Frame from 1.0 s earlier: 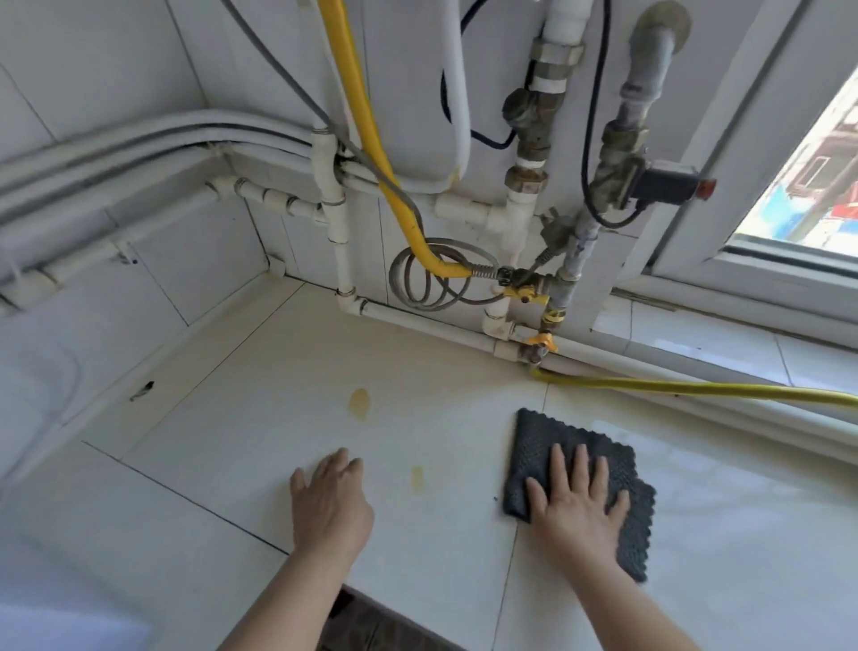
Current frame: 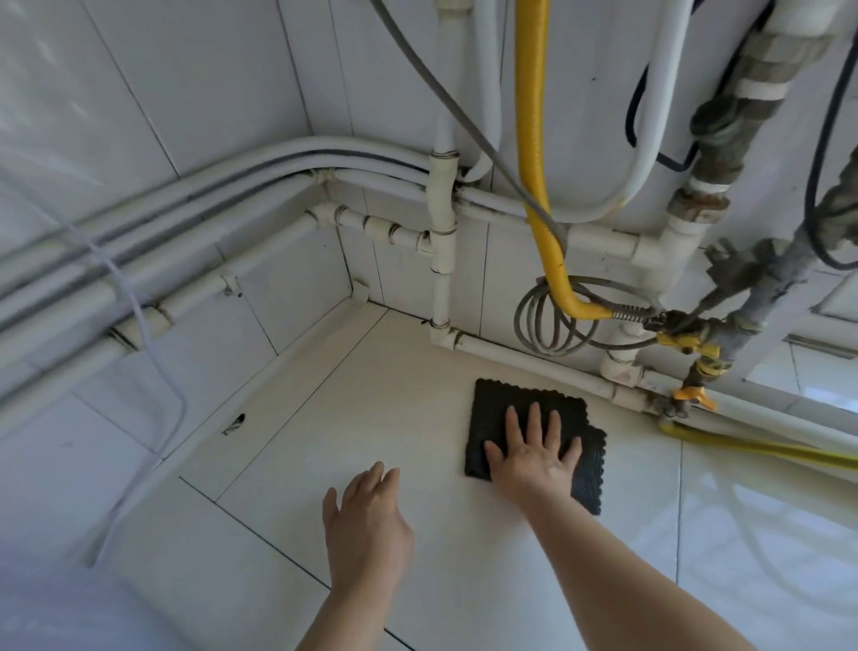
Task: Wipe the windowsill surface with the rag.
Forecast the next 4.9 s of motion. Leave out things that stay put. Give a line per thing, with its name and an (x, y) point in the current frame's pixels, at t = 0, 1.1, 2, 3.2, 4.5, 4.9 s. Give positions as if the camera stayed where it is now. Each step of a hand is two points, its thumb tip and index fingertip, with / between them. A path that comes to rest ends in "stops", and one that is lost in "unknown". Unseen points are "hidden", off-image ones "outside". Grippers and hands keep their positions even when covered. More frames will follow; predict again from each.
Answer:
dark gray rag: (535, 443) outside outside outside outside outside
left hand: (385, 495)/(392, 457) (611, 609)/(627, 553) outside/(740, 641) outside outside outside
right hand: (487, 437)/(510, 402) outside/(817, 647) outside outside outside outside

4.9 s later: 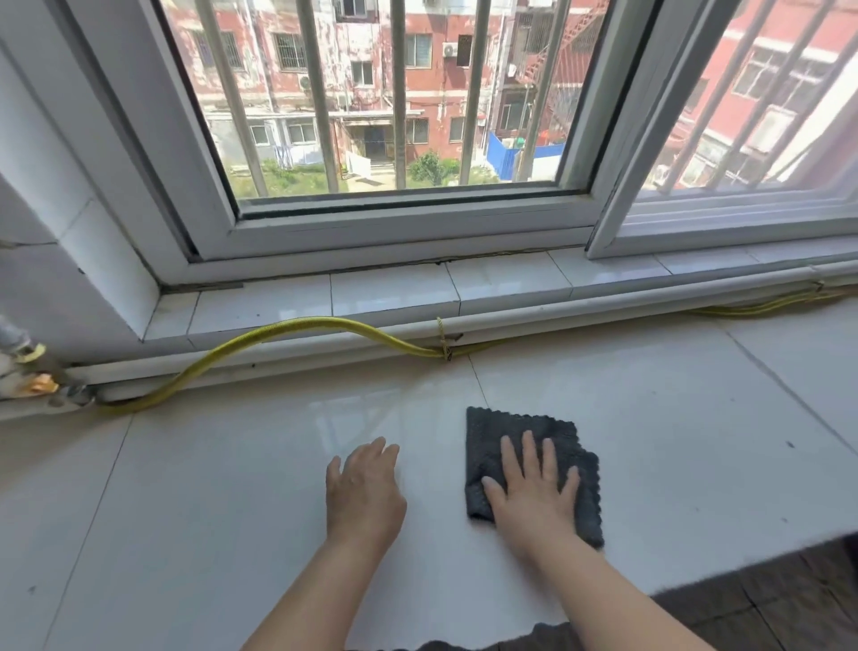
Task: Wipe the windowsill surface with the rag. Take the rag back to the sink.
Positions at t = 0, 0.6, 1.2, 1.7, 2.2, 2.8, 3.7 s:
dark gray rag: (532, 474) (622, 479) (593, 520) (567, 548) outside hidden hidden
left hand: (377, 469)/(393, 437) (493, 542)/(497, 490) (526, 552)/(521, 499) (518, 583)/(506, 528) outside unknown
right hand: (487, 473)/(507, 432) (592, 495)/(598, 450) (569, 544)/(558, 485) (547, 649)/(523, 523) (429, 570)/(407, 616) unknown

